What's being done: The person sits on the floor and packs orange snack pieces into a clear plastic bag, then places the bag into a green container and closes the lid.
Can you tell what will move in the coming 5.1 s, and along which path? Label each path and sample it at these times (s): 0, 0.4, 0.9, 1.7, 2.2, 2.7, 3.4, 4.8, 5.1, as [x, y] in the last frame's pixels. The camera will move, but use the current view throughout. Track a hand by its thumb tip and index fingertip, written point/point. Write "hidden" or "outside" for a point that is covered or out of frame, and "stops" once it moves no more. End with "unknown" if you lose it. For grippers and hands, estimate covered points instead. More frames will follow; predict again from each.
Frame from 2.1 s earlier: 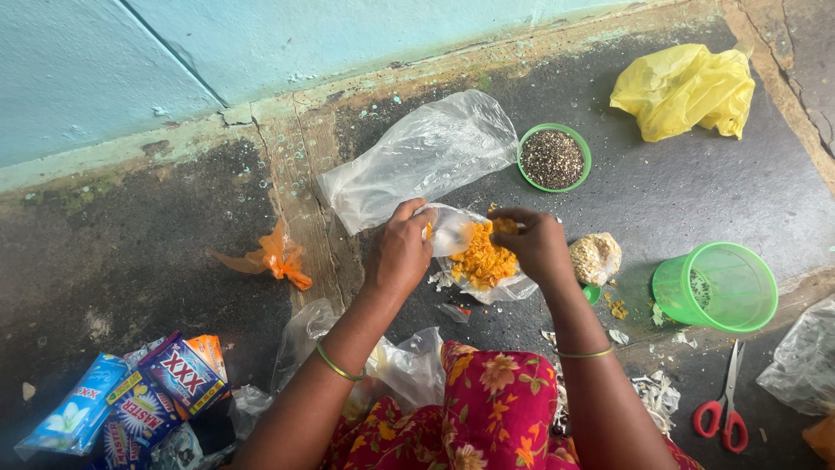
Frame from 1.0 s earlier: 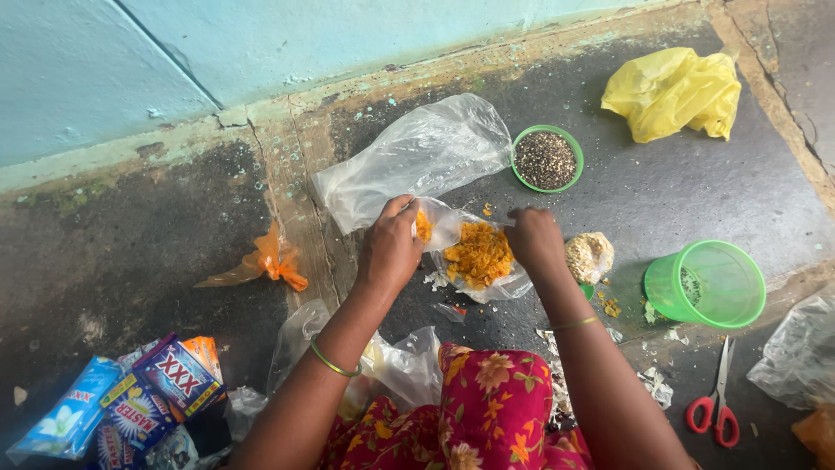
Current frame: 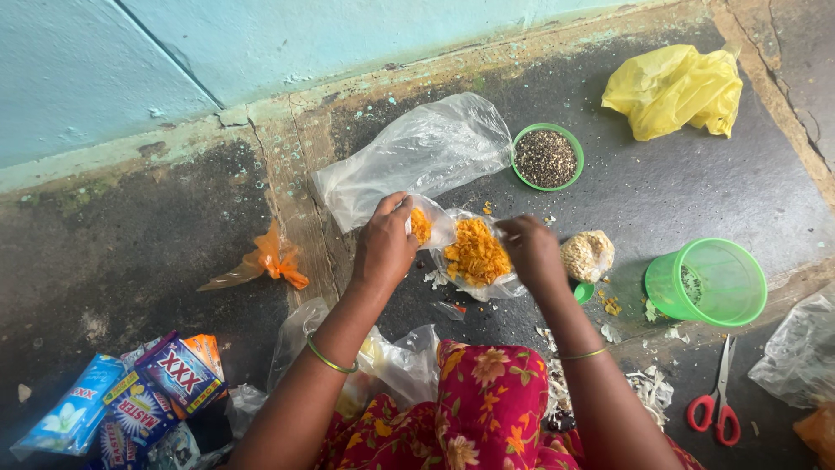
crumpled clear plastic wrapper: [488, 270] [488, 270] [488, 270] [488, 270] [488, 270] [507, 313] [534, 288] [504, 259] [495, 258]
heap of orange snack pieces: [476, 252] [465, 248] [471, 256] [472, 264] [486, 263] [486, 263] [486, 263] [494, 255] [493, 255]
left hand: [410, 237]/[407, 198] [410, 237]/[409, 199] [410, 239]/[409, 200] [424, 247]/[423, 206] [426, 242]/[417, 201] [464, 268]/[464, 253] [459, 290]/[451, 302] [481, 251]/[479, 239] [479, 255]/[481, 244]
right hand: [499, 235]/[493, 224] [460, 272]/[460, 230] [483, 255]/[478, 241] [454, 236]/[450, 217] [490, 225]/[490, 215] [542, 272]/[541, 258] [504, 310]/[502, 301] [500, 285]/[504, 242] [504, 275]/[502, 245]

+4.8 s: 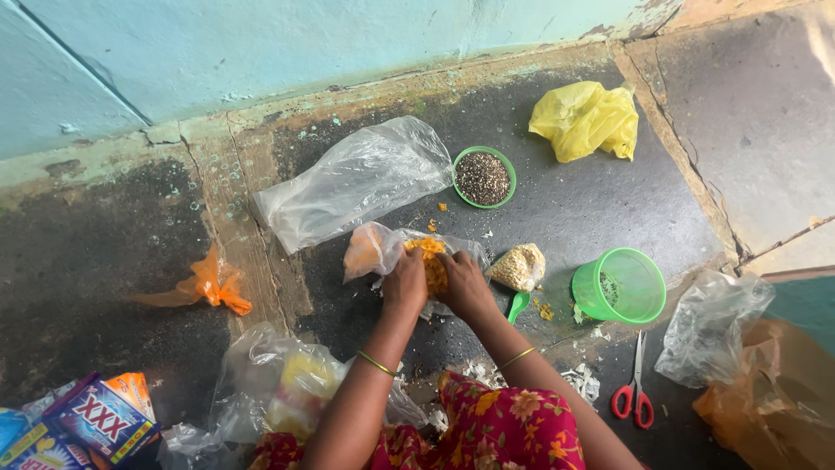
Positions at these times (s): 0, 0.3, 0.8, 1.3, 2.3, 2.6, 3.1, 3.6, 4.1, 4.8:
crumpled clear plastic wrapper: [450, 261] [442, 261] [403, 281] [403, 281] [403, 281] [403, 281] [403, 281] [426, 283] [420, 289] [414, 283]
heap of orange snack pieces: [431, 264] [429, 264] [428, 260] [411, 249] [371, 258] [409, 289] stops
left hand: [416, 261]/[415, 250] [415, 265]/[416, 255] [437, 265]/[435, 266] [445, 257]/[450, 242] [365, 259]/[360, 231] [359, 254]/[357, 228] [377, 249]/[372, 221] [414, 306]/[412, 285] [413, 303]/[400, 285] [415, 294]/[403, 273]
right hand: [435, 293]/[438, 253] [438, 284]/[436, 255] [450, 270]/[442, 264] [458, 255]/[440, 260] [391, 222]/[378, 233] [389, 230]/[373, 232] [449, 208]/[438, 204] [448, 239]/[442, 229] [448, 260]/[443, 259] [433, 316]/[452, 254]

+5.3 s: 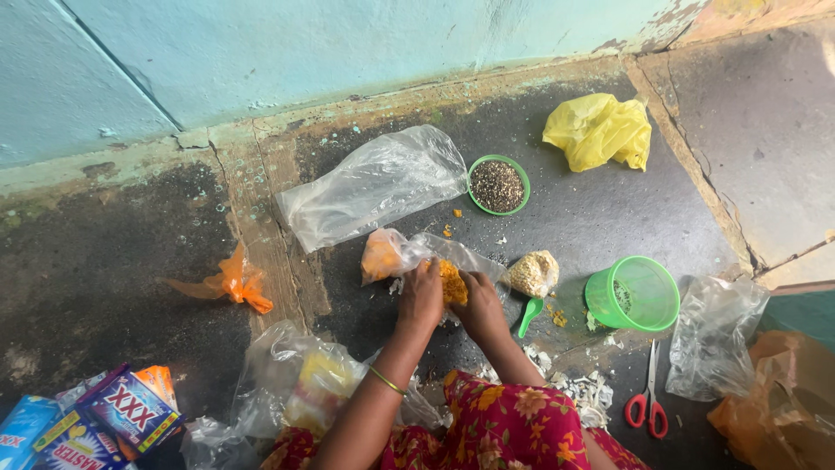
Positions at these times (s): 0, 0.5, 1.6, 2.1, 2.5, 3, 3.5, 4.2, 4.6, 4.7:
crumpled clear plastic wrapper: [454, 264] [453, 259] [438, 291] [438, 291] [438, 291] [438, 291] [450, 282] [459, 267] stops
heap of orange snack pieces: [450, 282] [453, 278] [464, 277] [411, 260] [404, 262] [388, 262] [450, 282] [442, 286] [452, 293] [453, 294]
left hand: [432, 279]/[433, 255] [437, 275]/[437, 267] [411, 267]/[409, 251] [390, 274]/[390, 249] [383, 282]/[384, 243] [369, 268]/[370, 236] [449, 301]/[452, 281] [423, 279]/[421, 264] [428, 285]/[428, 274] [430, 286]/[431, 277]
right hand: [450, 307]/[462, 271] [447, 296]/[454, 262] [475, 256]/[464, 257] [416, 238]/[404, 240] [411, 244]/[395, 244] [400, 254]/[386, 241] [470, 277]/[469, 263] [442, 298]/[433, 279] [460, 314]/[458, 276] [457, 318]/[452, 279]

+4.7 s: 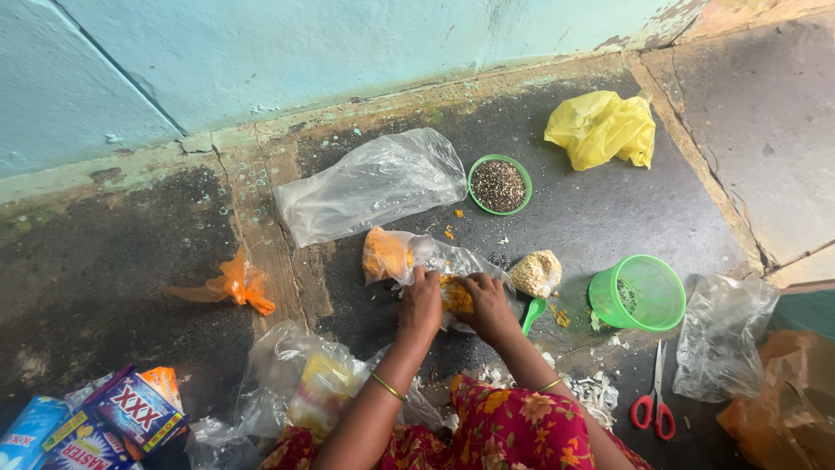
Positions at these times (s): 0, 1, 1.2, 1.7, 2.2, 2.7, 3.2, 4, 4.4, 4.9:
crumpled clear plastic wrapper: [457, 273] [461, 274] [463, 272] [469, 272] [456, 288] [456, 288] [456, 288] [457, 299] [459, 299] [461, 284]
heap of orange snack pieces: [455, 295] [466, 304] [467, 300] [462, 293] [482, 299] [475, 293] [450, 300] stops
left hand: [433, 287]/[433, 277] [451, 296]/[453, 284] [453, 295]/[454, 285] [451, 287]/[451, 280] [476, 296]/[473, 286] [459, 278]/[460, 255] [381, 256]/[375, 227] [419, 325]/[416, 319] [409, 310]/[409, 305] [426, 285]/[415, 289]
right hand: [460, 319]/[455, 279] [463, 320]/[468, 286] [462, 308]/[466, 286] [470, 305]/[466, 288] [489, 285]/[475, 288] [479, 277]/[465, 278] [412, 245]/[401, 245] [479, 280]/[477, 272] [498, 285]/[496, 267] [465, 318]/[464, 297]

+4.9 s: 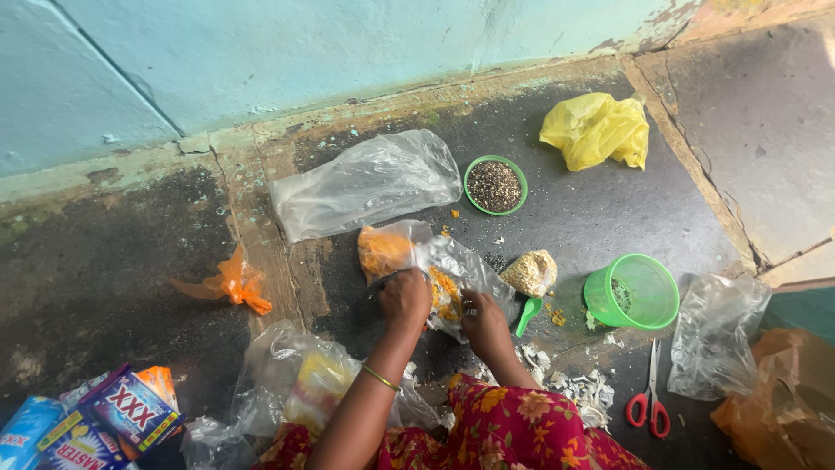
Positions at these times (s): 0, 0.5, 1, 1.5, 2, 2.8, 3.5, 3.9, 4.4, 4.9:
crumpled clear plastic wrapper: [461, 279] [468, 283] [467, 281] [474, 281] [489, 280] [469, 274] [468, 272] [466, 272] [455, 282] [455, 282]
heap of orange snack pieces: [445, 295] [445, 295] [445, 295] [445, 295] [479, 295] [483, 295] [480, 293] [478, 290] [446, 268] [412, 244]
left hand: [425, 281]/[415, 286] [425, 275]/[413, 280] [438, 285]/[415, 298] [443, 281]/[432, 274] [464, 281]/[454, 266] [463, 293]/[466, 282] [461, 288]/[462, 288] [467, 294]/[471, 287] [497, 283]/[497, 273] [403, 243]/[405, 228]
right hand: [464, 314]/[463, 293] [454, 339]/[462, 315] [479, 315]/[477, 312] [480, 307]/[478, 293] [481, 309]/[485, 292] [479, 310]/[478, 281] [475, 301]/[478, 289] [483, 293]/[473, 290] [497, 278]/[480, 279] [442, 230]/[431, 237]

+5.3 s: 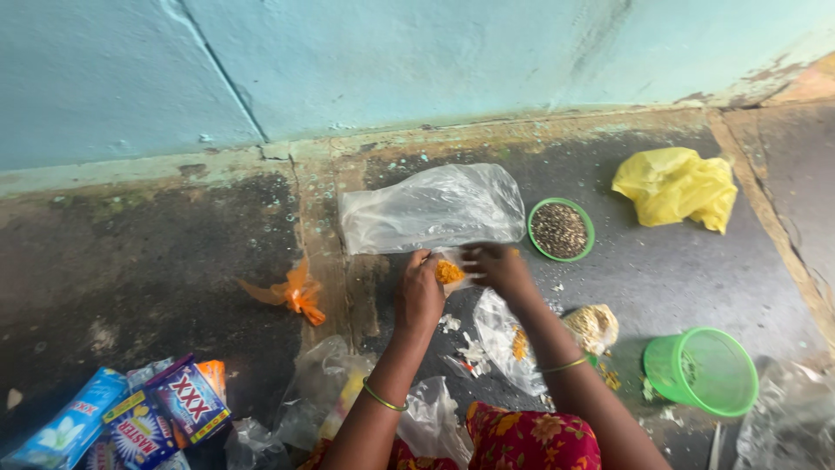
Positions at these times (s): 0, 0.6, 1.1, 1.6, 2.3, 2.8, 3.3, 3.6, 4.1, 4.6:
small clear plastic snack pouch: [445, 270] [448, 267] [454, 269] [564, 328] [570, 361] [561, 370] [567, 368] [558, 384] [551, 386] [548, 350]
left hand: [436, 279]/[436, 253] [447, 273]/[444, 248] [440, 272]/[445, 248] [553, 307]/[561, 303] [580, 336]/[600, 335] [558, 352]/[560, 351] [569, 364]/[564, 340] [567, 371]/[530, 353] [558, 370]/[539, 390] [546, 345]/[547, 335]
right hand: [477, 255]/[466, 247] [514, 262]/[515, 258] [494, 268]/[497, 257] [587, 356]/[589, 348] [590, 381]/[591, 370] [591, 369]/[586, 356] [607, 392]/[611, 385] [609, 383]/[616, 390] [596, 370]/[589, 360] [582, 372]/[588, 374]

